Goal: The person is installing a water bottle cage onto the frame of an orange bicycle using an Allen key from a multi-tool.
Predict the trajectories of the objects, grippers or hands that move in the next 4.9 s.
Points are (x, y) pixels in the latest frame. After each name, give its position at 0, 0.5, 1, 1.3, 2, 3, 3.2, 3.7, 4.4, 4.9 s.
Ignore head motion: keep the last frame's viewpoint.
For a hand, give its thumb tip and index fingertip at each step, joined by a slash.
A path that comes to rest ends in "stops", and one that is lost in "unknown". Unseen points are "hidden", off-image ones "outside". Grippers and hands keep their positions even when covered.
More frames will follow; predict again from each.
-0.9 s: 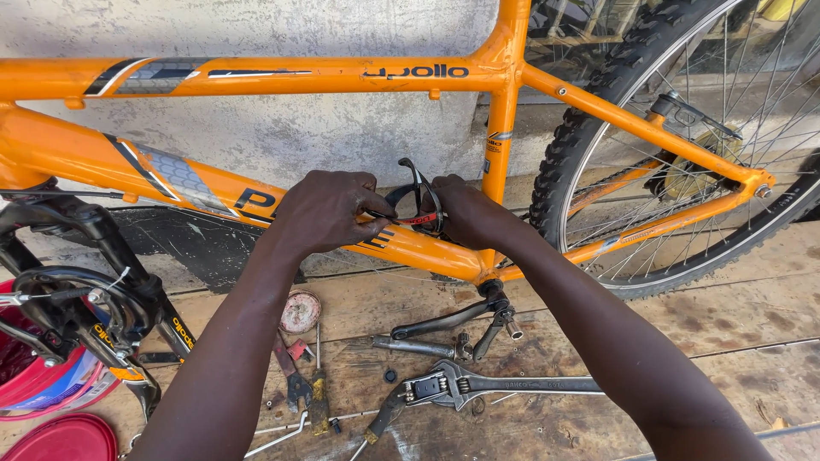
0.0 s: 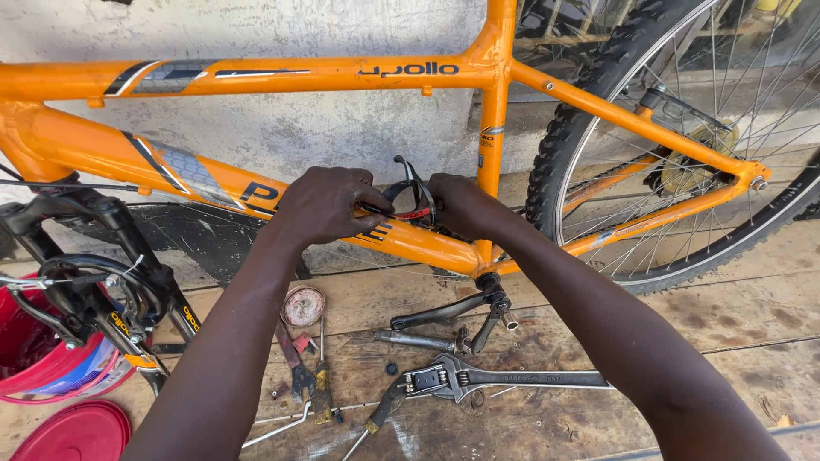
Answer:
right hand: (428, 214)/(432, 210) (439, 208)/(435, 202) (435, 212)/(431, 201) (433, 213)/(431, 203) (429, 219)/(415, 209) (426, 216)/(422, 210) stops

